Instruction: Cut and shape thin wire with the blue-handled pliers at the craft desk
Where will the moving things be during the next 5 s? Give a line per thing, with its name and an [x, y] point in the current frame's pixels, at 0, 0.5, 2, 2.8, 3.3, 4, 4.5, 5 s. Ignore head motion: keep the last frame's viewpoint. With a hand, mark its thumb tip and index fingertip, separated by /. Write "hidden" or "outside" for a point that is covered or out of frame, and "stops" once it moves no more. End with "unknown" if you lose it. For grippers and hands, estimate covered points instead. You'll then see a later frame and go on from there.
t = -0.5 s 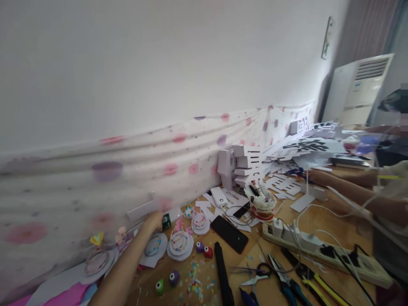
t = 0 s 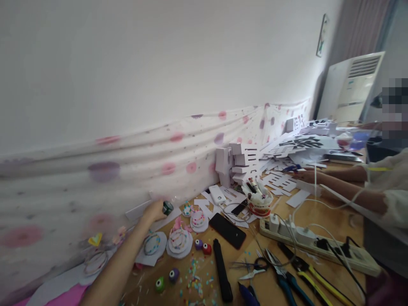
clear plastic bottle with dark green label: [154, 222] [125, 228] hidden outside outside outside hidden hidden

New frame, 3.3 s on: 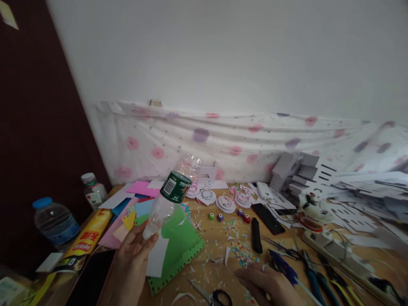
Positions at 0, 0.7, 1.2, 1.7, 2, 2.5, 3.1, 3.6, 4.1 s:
clear plastic bottle with dark green label: [173, 193] [200, 236] [238, 305] outside [228, 266] [223, 292] [230, 293] outside [198, 226]
left hand: [156, 232]/[147, 223] [168, 254]/[175, 245] [182, 298]/[188, 282] [195, 305]/[196, 281] [187, 277]/[185, 261] [188, 275]/[190, 261] [179, 282]/[181, 267] [172, 305]/[176, 282] [145, 251]/[147, 236]

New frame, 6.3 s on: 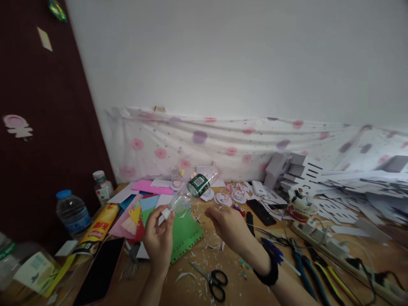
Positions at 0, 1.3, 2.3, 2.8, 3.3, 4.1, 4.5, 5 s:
clear plastic bottle with dark green label: [193, 190] [217, 207] [199, 190] [204, 190] [210, 195] [202, 190] [201, 197] [213, 222]
left hand: [172, 213]/[164, 208] [180, 217]/[180, 212] [175, 207]/[169, 204] [178, 210]/[174, 206] [182, 217]/[178, 210] [180, 217]/[172, 211] [187, 219]/[177, 212] [184, 238]/[177, 225]
right hand: [212, 215]/[208, 219] [213, 204]/[212, 211] [209, 212]/[213, 219] [206, 215]/[208, 221] [210, 208]/[212, 214] [222, 214]/[219, 217] [220, 208]/[220, 214] [204, 198]/[210, 202]

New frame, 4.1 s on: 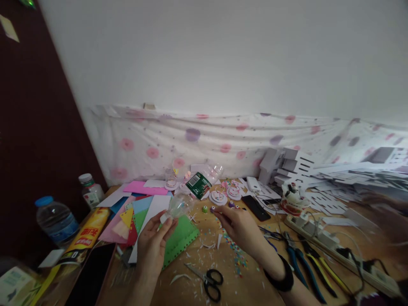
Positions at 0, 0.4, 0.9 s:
clear plastic bottle with dark green label: [194, 190] [193, 197] [205, 223]
left hand: [171, 219]/[164, 213] [178, 221]/[168, 214] [174, 242]/[167, 228]
right hand: [215, 213]/[212, 216] [212, 208]/[213, 214] [195, 199]/[201, 202]

